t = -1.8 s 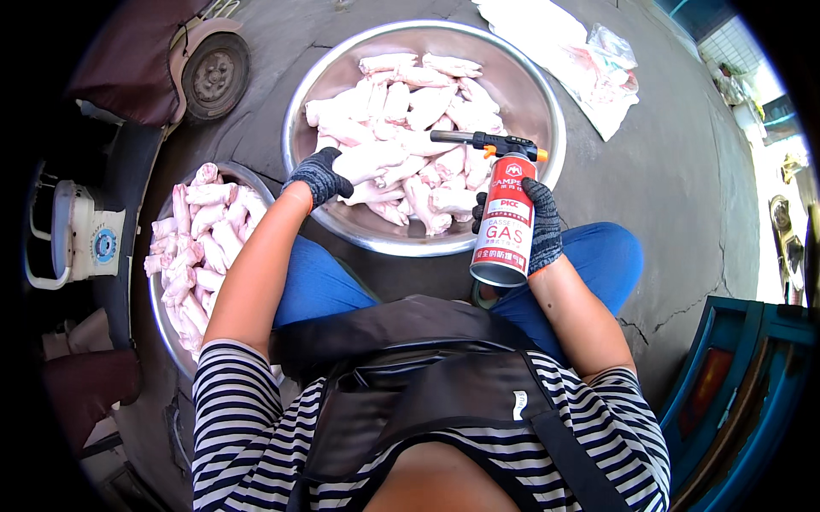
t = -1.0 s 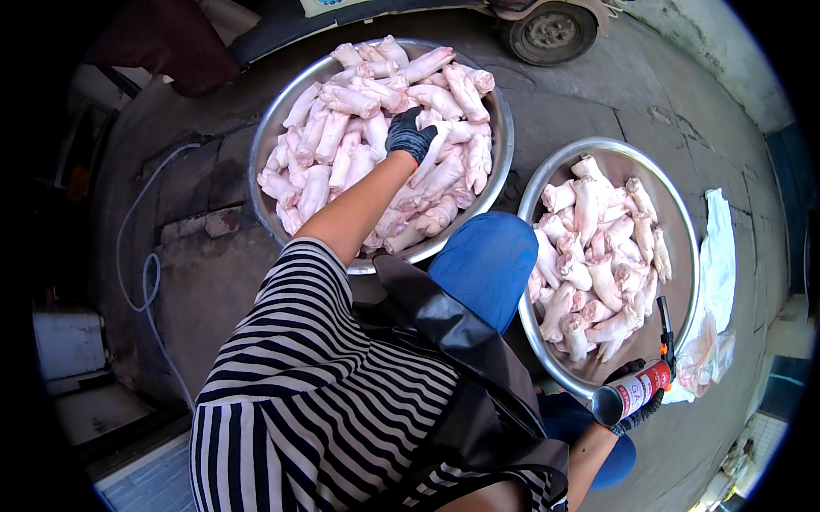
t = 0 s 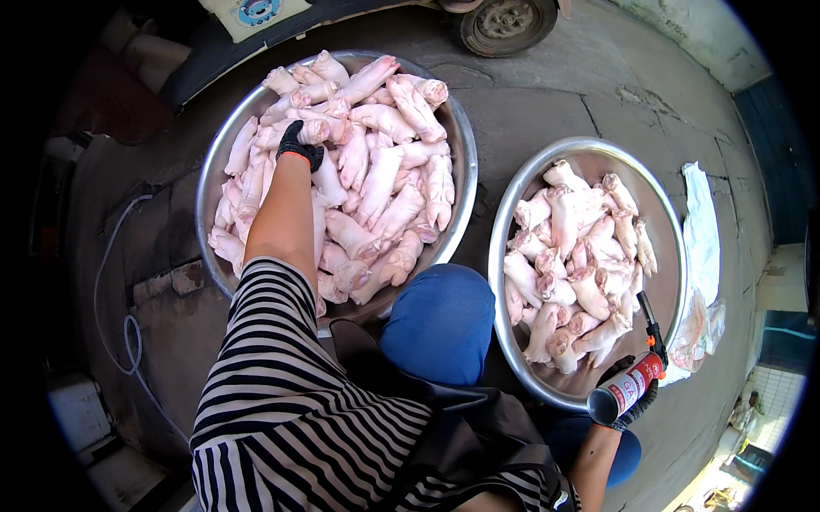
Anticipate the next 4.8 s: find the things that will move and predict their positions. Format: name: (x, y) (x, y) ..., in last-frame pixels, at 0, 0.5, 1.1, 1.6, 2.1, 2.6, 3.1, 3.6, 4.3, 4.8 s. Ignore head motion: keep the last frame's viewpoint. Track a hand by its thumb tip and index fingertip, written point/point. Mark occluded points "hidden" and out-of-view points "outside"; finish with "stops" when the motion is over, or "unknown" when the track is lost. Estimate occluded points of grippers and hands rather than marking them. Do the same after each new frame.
gas torch with red canister: (633, 380) (631, 410) (626, 441) (614, 445) (616, 438) (611, 435) stops
pale raw pig trotter: (309, 128) (386, 86) (668, 284) (633, 313) (641, 313) (650, 328) (649, 333) (649, 334) (647, 332) (640, 326)
left hand: (301, 119)/(310, 118) (370, 77)/(405, 77) (592, 253)/(625, 188) (576, 251)/(607, 236) (579, 247)/(620, 237) (584, 254)/(625, 250) (583, 254)/(620, 256) (580, 254)/(621, 259) (583, 251)/(620, 256) (577, 247)/(616, 250)
right hand: (657, 385)/(643, 359) (659, 416)/(645, 384) (643, 454)/(636, 417) (634, 457)/(624, 413) (634, 448)/(624, 407) (635, 440)/(616, 405) (638, 437)/(617, 406) (638, 434)/(616, 405) stops

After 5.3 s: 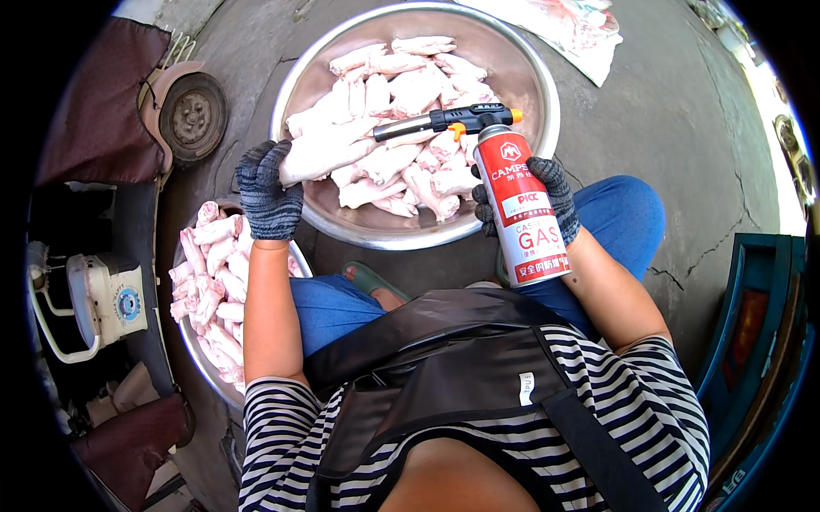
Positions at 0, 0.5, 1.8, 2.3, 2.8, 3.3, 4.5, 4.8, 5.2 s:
gas torch with red canister: (519, 195) (519, 195) (517, 195) (518, 195) (518, 194) (519, 195) (517, 170) (516, 166) (521, 164)
right hand: (531, 158)/(482, 164) (533, 158)/(477, 170) (531, 158)/(476, 171) (532, 157)/(482, 170) (532, 156)/(481, 170) (532, 159)/(481, 169) (520, 137)/(505, 134) (525, 136)/(488, 147) (529, 134)/(495, 144)

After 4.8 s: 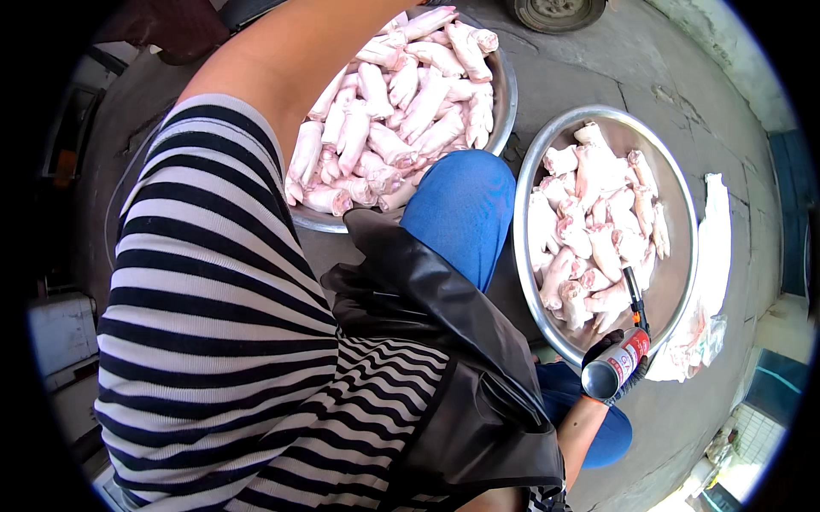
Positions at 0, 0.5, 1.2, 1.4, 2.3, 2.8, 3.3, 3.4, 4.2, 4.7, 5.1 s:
gas torch with red canister: (621, 357) (618, 358) (619, 363) (622, 369) (616, 379) stops
pale raw pig trotter: (389, 145) (389, 145) (345, 144) (400, 92) (618, 220) (623, 219) (624, 228) (619, 226) (612, 228) stops
left hand: (443, 1)/outside (372, 135)/(380, 133) (308, 128)/(327, 115) (353, 86)/(370, 68) (577, 185)/(595, 169) (582, 186)/(602, 170) (581, 195)/(606, 182) (575, 195)/(600, 182) (569, 198)/(595, 185) (564, 196)/(592, 182) (561, 194)/(591, 181)
right hand: (647, 359)/(627, 331) (644, 359)/(626, 333) (645, 367)/(630, 336) (650, 375)/(636, 340) (637, 389)/(623, 350) (635, 377)/(618, 346) (635, 377)/(617, 346) (636, 379)/(617, 347) (638, 383)/(616, 346) (641, 383)/(621, 349) (641, 379)/(616, 344)

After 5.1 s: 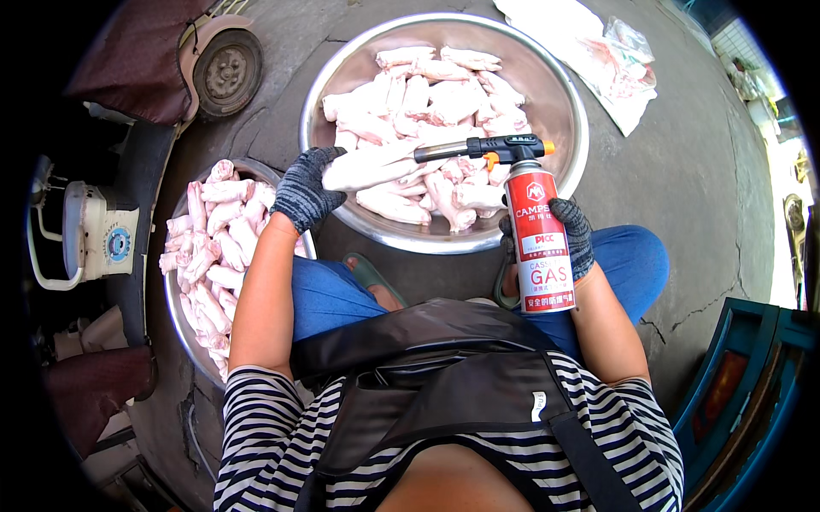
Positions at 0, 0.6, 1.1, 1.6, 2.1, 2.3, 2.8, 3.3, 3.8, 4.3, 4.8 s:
left hand: (339, 192)/(340, 154) (340, 192)/(340, 154) (340, 192)/(341, 154) (341, 193)/(342, 154) (344, 193)/(342, 154) (346, 193)/(343, 154) (346, 194)/(343, 154) (343, 195)/(343, 153) (346, 196)/(345, 154) (348, 195)/(343, 152) (356, 199)/(350, 160)

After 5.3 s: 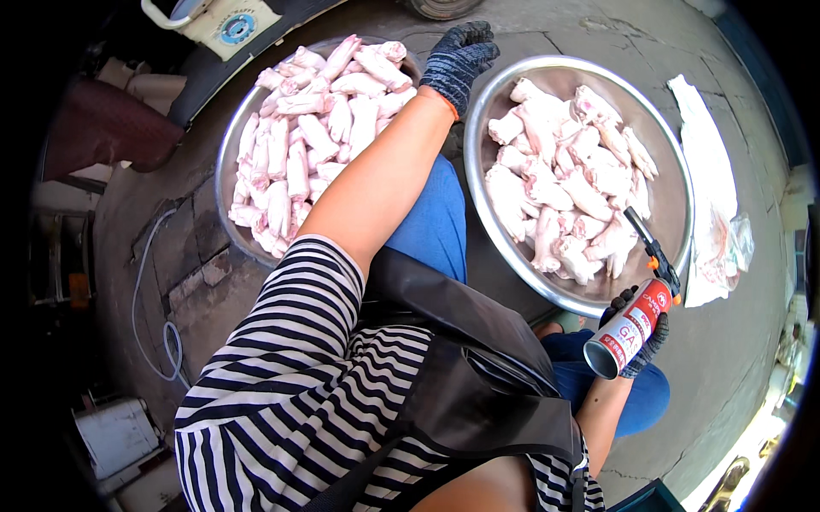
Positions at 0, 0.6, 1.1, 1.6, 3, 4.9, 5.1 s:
gas torch with red canister: (635, 320) (636, 309) (632, 297) (635, 291) (638, 333) (632, 318) (631, 317)
pale raw pig trotter: hidden (251, 159) (251, 159) (262, 160) (511, 48) (566, 148) (566, 148)
left hand: (486, 49)/(482, 31) (299, 188)/(297, 181) (276, 175)/(255, 165) (259, 164)/(261, 177) (514, 91)/(514, 66) (520, 133)/(546, 112) (517, 132)/(544, 110)
right hand: (669, 317)/(641, 286) (663, 303)/(638, 279) (659, 289)/(637, 268) (656, 279)/(642, 264) (667, 339)/(647, 304) (660, 319)/(628, 282) (662, 318)/(630, 279)

